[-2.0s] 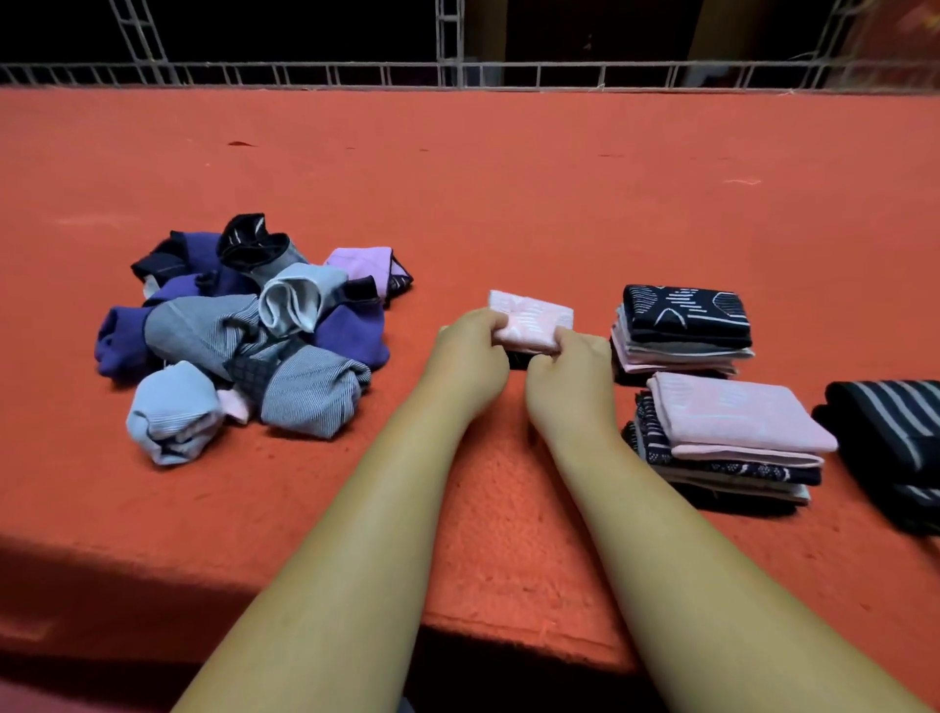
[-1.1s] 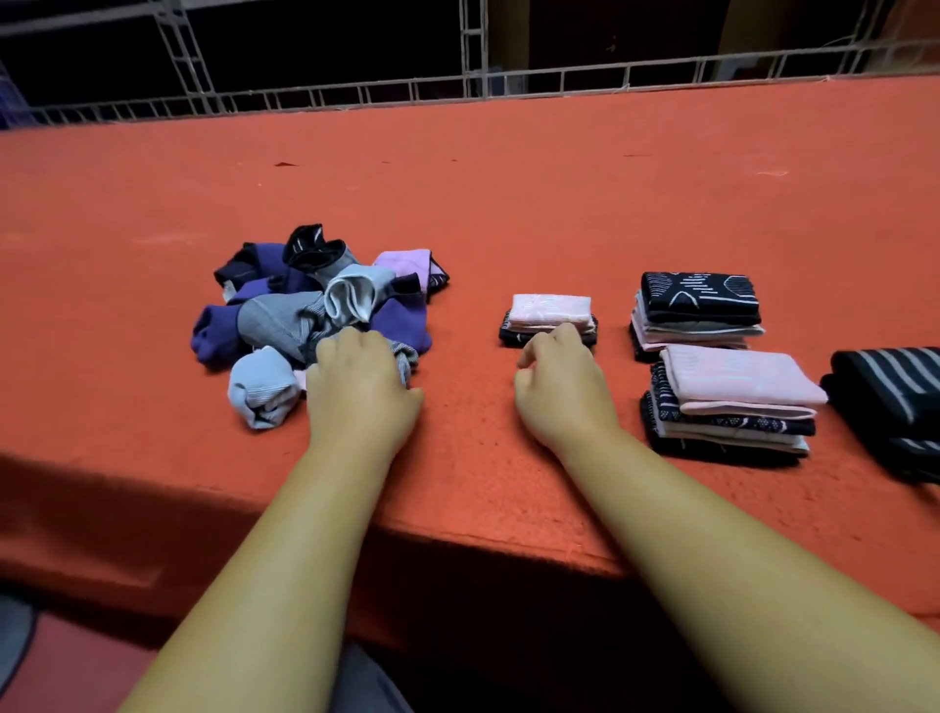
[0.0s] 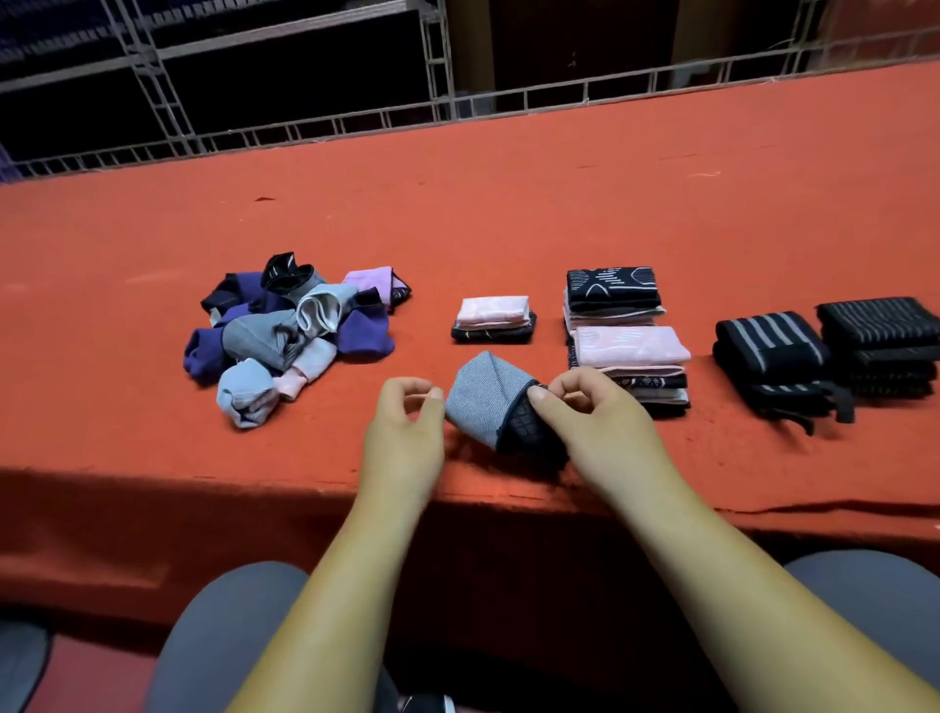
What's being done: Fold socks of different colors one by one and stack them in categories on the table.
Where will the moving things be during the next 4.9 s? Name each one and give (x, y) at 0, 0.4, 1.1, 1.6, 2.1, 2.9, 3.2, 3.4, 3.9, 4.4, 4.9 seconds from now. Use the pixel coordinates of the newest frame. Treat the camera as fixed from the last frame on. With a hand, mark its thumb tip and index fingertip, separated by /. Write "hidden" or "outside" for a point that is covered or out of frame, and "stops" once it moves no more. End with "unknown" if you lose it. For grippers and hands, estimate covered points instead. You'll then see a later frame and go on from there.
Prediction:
black sock with white pattern and gray lining: (502, 409) (525, 429) (502, 418) (498, 398) (468, 498) (462, 473) (452, 466) (452, 479) (466, 482) (466, 489) (481, 467)
left hand: (434, 394)/(431, 389) (522, 435)/(495, 413) (413, 393)/(418, 407) (391, 371)/(404, 376) (455, 444)/(457, 428) (374, 363)/(386, 373) (386, 360)/(399, 368) (407, 369)/(418, 375) (418, 379)/(428, 386) (433, 386)/(436, 391) (459, 420)/(457, 413)
right hand: (534, 393)/(551, 410) (546, 408)/(554, 394) (562, 402)/(576, 418) (571, 393)/(584, 400) (505, 496)/(527, 513) (490, 502)/(515, 493) (489, 488)/(510, 480) (476, 428)/(484, 407) (498, 401)/(503, 390) (501, 419)/(517, 434) (518, 394)/(520, 383)

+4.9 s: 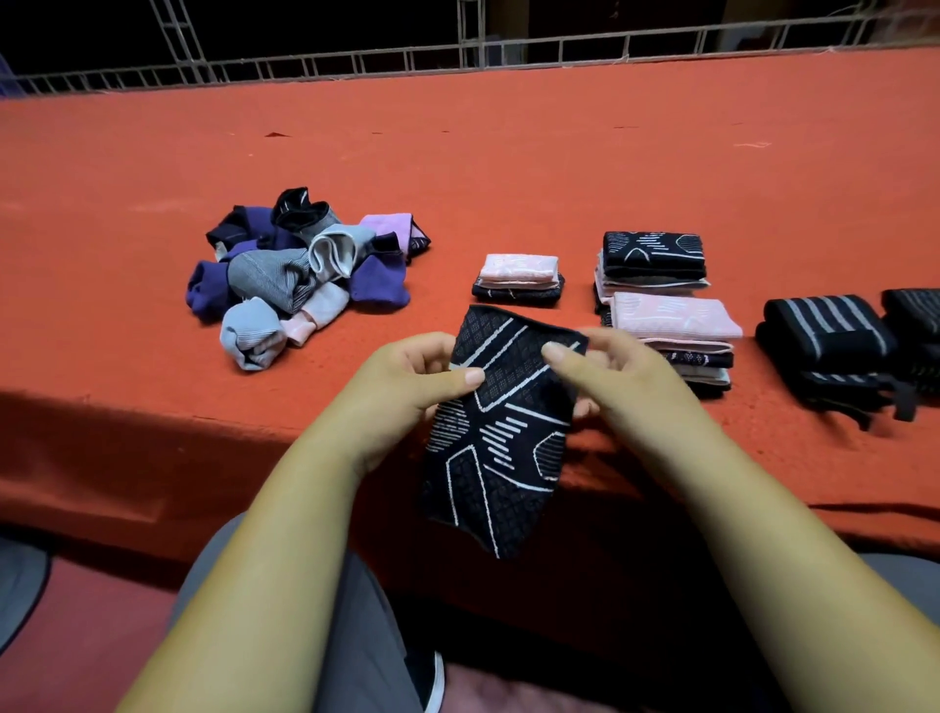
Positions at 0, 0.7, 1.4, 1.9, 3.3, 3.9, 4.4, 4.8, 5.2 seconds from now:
black sock with white pattern and gray lining: (499, 429) (503, 414) (497, 440) (506, 415) (521, 388) (500, 346) (491, 289) (510, 230) (523, 260)
left hand: (484, 376)/(480, 370) (468, 372)/(477, 366) (443, 363)/(464, 349) (480, 386)/(485, 356) (460, 352)/(490, 373) (455, 341)/(456, 316) (450, 304)/(432, 303) (463, 253)/(481, 225) (481, 281)/(500, 257)
right hand: (552, 354)/(552, 343) (540, 385)/(529, 370) (575, 391)/(538, 387) (535, 383)/(532, 368) (589, 374)/(548, 365) (554, 369)/(580, 362) (534, 323)/(528, 300) (525, 265)/(536, 230) (531, 295)/(548, 263)

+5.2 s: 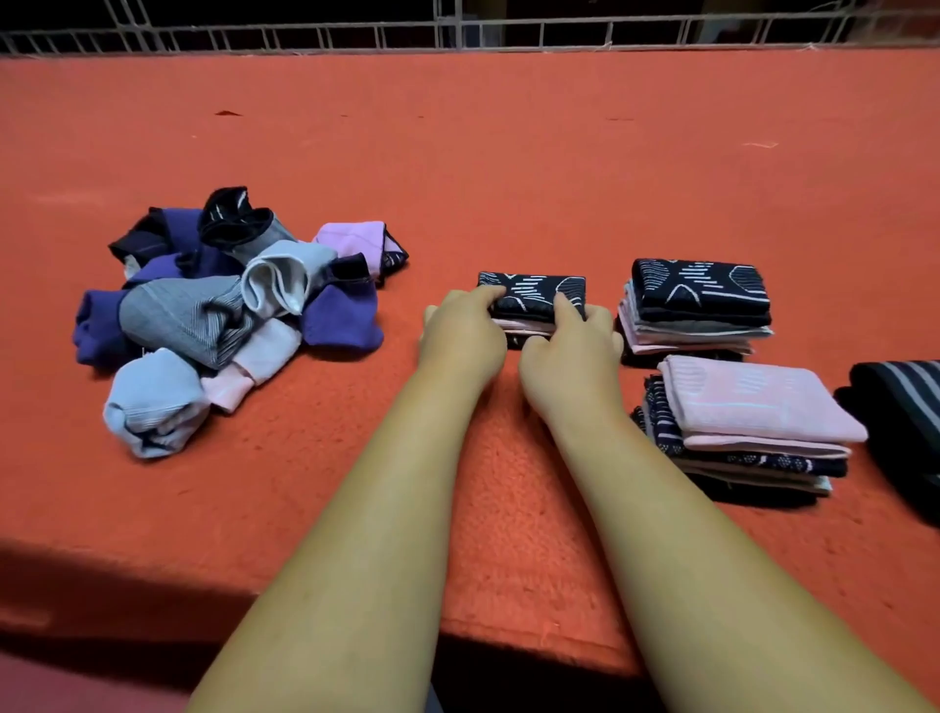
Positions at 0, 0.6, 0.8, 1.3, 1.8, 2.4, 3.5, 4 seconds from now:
dark sock with purple pattern and lining: (341, 312) (341, 312) (341, 312) (382, 323) (467, 403) (596, 534) (510, 493) (565, 624)
light gray patterned sock: (284, 276) (284, 276) (284, 276) (296, 290) (341, 318) stops
left hand: (477, 319)/(500, 286) (432, 338)/(441, 308) (354, 365)/(365, 340) (370, 335)/(374, 318) (420, 374)/(445, 357) (568, 500)/(569, 488) (347, 378)/(378, 373) (539, 496)/(551, 483)
right hand: (544, 342)/(563, 298) (532, 350)/(533, 313) (510, 366)/(494, 363) (491, 380)/(474, 378) (555, 393)/(532, 424) (668, 489)/(690, 510) (761, 508)/(735, 521) (577, 599)/(574, 538)

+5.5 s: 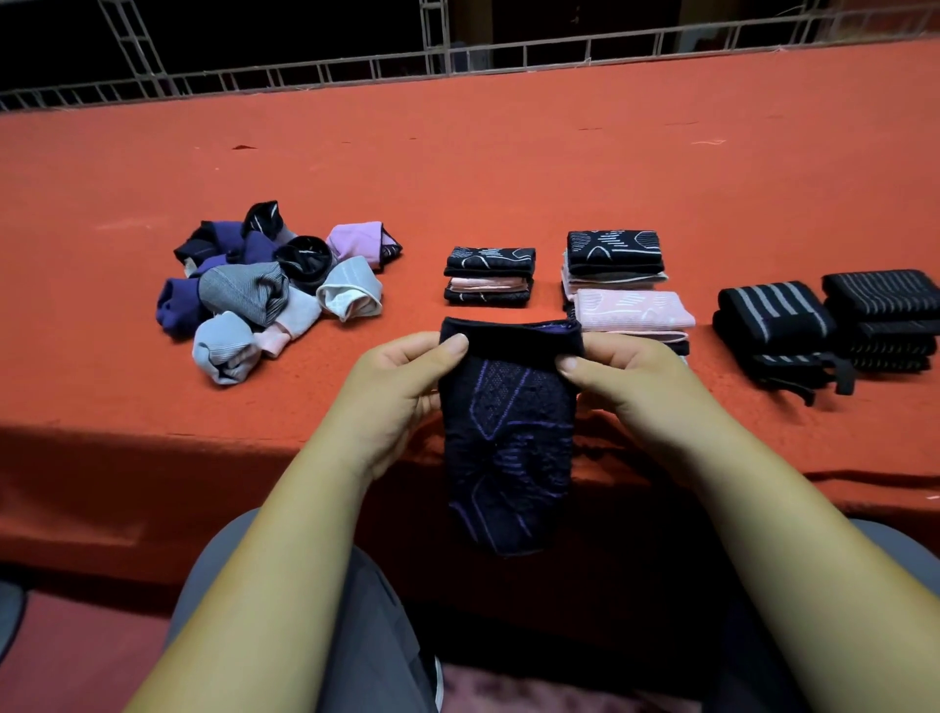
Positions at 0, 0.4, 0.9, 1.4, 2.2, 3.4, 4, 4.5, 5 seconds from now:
dark sock with purple pattern and lining: (508, 435) (515, 433) (503, 422) (508, 449) (504, 448) (505, 406) (497, 377) (500, 378) (486, 353)
left hand: (464, 347)/(480, 347) (483, 371)/(494, 376) (466, 399)/(476, 370) (436, 383)/(459, 371) (469, 389)/(465, 402) (485, 382)/(497, 371) (458, 383)/(477, 358) (458, 369)/(477, 369) (449, 359)/(448, 345)
right hand: (558, 358)/(535, 346) (563, 335)/(541, 339) (541, 391)/(529, 389) (579, 390)/(533, 380) (533, 404)/(517, 366) (530, 377)/(519, 367) (540, 386)/(516, 346) (546, 384)/(526, 339) (511, 374)/(523, 358)

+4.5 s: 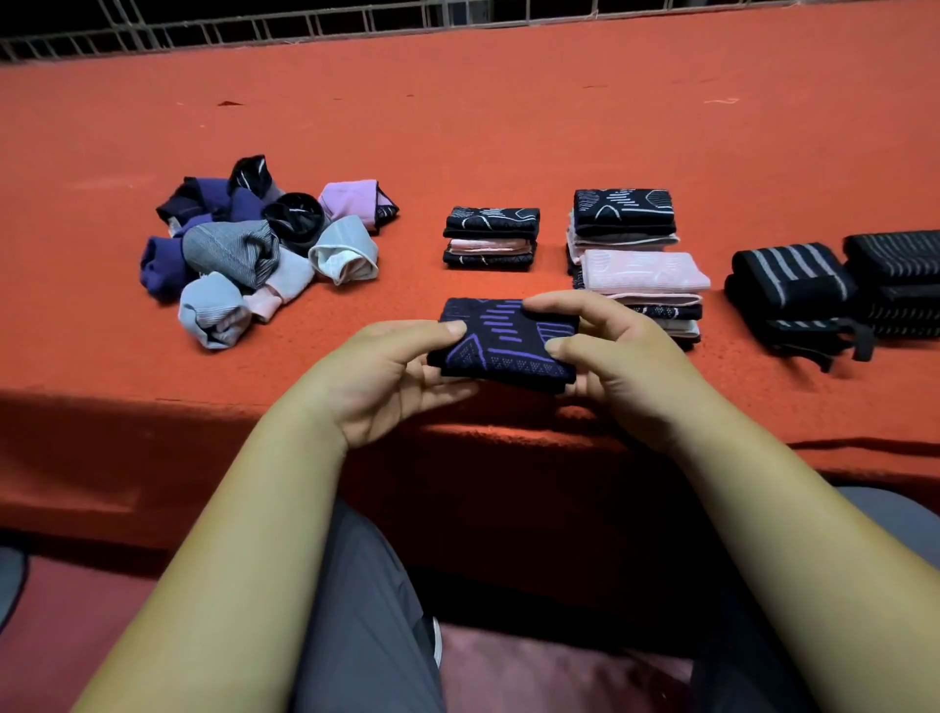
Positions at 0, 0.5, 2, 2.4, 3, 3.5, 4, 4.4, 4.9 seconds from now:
dark sock with purple pattern and lining: (504, 341) (489, 316) (493, 211) (491, 202) stops
light gray patterned sock: (344, 251) (344, 251) (344, 251) (344, 251) (350, 250) (356, 255) (446, 319) (493, 349) (498, 345)
left hand: (459, 331)/(479, 332) (449, 322)/(448, 307) (450, 237)/(466, 215) (399, 242)/(414, 226) (339, 249)/(336, 251) (349, 247)/(346, 249) (439, 295)/(438, 305) (485, 332)/(493, 313) (500, 325)/(502, 316)
right hand: (552, 348)/(532, 300) (515, 337)/(528, 320) (501, 254)/(514, 214) (485, 258)/(479, 241) (447, 294)/(434, 297) (441, 305)/(426, 307) (466, 313)/(476, 326) (508, 355)/(516, 359) (522, 329)/(519, 356)

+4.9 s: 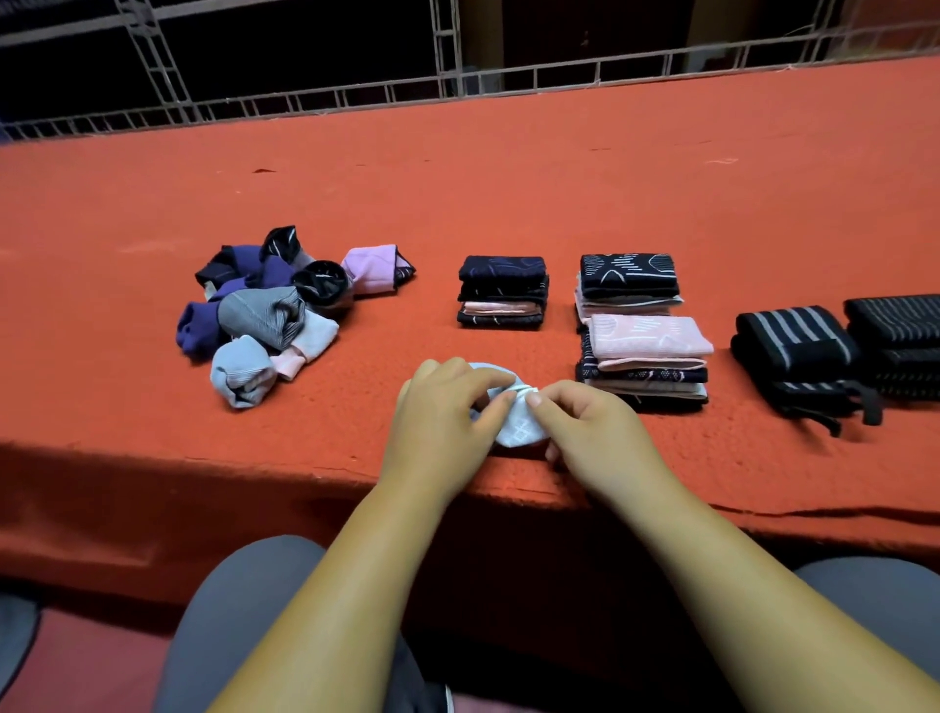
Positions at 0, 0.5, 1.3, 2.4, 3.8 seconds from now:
light gray patterned sock: (510, 409) (502, 405) (492, 331) (511, 452) (525, 434)
left hand: (511, 390)/(513, 381) (459, 368)/(462, 380) (338, 331)/(357, 351) (472, 407)/(466, 390) (487, 377)/(494, 370)
right hand: (532, 394)/(530, 420) (538, 403)/(540, 425) (634, 348)/(625, 371) (508, 414)/(508, 400) (565, 395)/(550, 400)

